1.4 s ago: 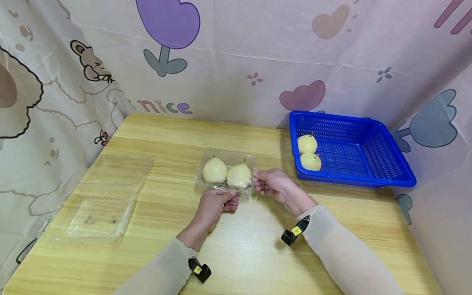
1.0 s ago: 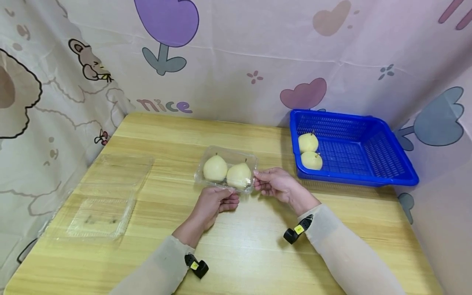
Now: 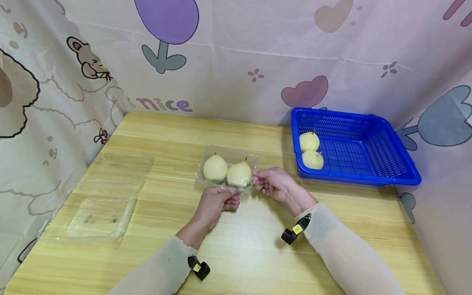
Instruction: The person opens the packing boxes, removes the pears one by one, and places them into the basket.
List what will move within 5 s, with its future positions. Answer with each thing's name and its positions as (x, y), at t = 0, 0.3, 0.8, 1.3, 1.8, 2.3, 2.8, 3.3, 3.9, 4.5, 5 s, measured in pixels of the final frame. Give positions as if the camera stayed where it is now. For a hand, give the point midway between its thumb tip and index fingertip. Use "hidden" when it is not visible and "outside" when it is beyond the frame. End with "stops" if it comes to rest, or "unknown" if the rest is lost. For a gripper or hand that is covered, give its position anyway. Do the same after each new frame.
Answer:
clear plastic clamshell box: (226, 170) (228, 170) (227, 169) (227, 168) (228, 164) (232, 158) (234, 157) (235, 157) (236, 156) (235, 158) (234, 163)
right hand: (249, 176) (251, 170) (250, 172) (249, 165) (255, 151) (259, 142) (261, 137) (263, 135) (265, 135) (265, 136) (258, 143)

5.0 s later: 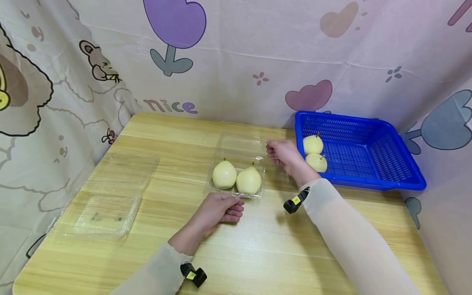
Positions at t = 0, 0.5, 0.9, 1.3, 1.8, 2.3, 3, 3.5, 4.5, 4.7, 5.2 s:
left hand: (236, 204) (211, 175) (211, 175) (213, 176) (217, 175) unknown
right hand: (262, 145) (262, 150) (258, 152) (254, 157) (255, 157) (255, 162) (247, 171) (247, 174) stops

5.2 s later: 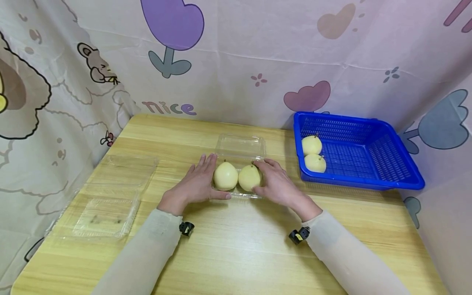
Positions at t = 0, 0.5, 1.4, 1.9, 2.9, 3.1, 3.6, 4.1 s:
pale yellow pear: (249, 178) (250, 175) (249, 175) (249, 173) (264, 158) (271, 155) (303, 146) (342, 144)
right hand: (248, 177) (248, 176) (246, 176) (246, 174) (261, 161) (268, 157) (302, 148) (340, 145)

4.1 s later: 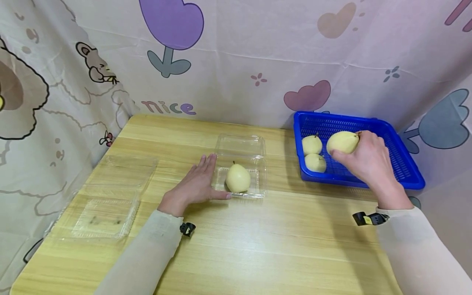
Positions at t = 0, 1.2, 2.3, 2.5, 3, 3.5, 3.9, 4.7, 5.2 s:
pale yellow pear: (343, 144) (338, 164) stops
right hand: (341, 145) (341, 163) (340, 165) (341, 163) (331, 147) (282, 143) (243, 159) (233, 176) (236, 177)

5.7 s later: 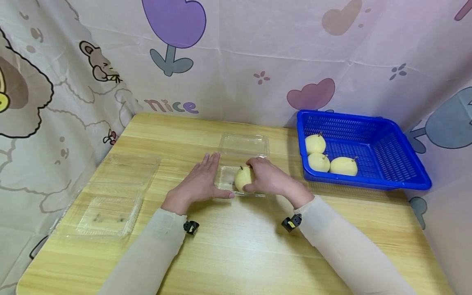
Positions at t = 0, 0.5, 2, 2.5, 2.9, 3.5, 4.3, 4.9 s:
pale yellow pear: (246, 179) (245, 176) (256, 161) (282, 148) (316, 137) (343, 132) (340, 145) (337, 149)
right hand: (240, 178) (240, 177) (254, 163) (280, 152) (315, 138) (344, 132) (342, 144) (336, 153)

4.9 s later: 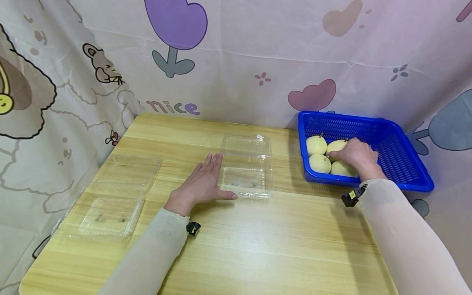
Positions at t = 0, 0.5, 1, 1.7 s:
clear plastic clamshell box: (246, 165) (246, 165) (238, 161) (227, 156)
right hand: (337, 154) (336, 156) (336, 157) (347, 135)

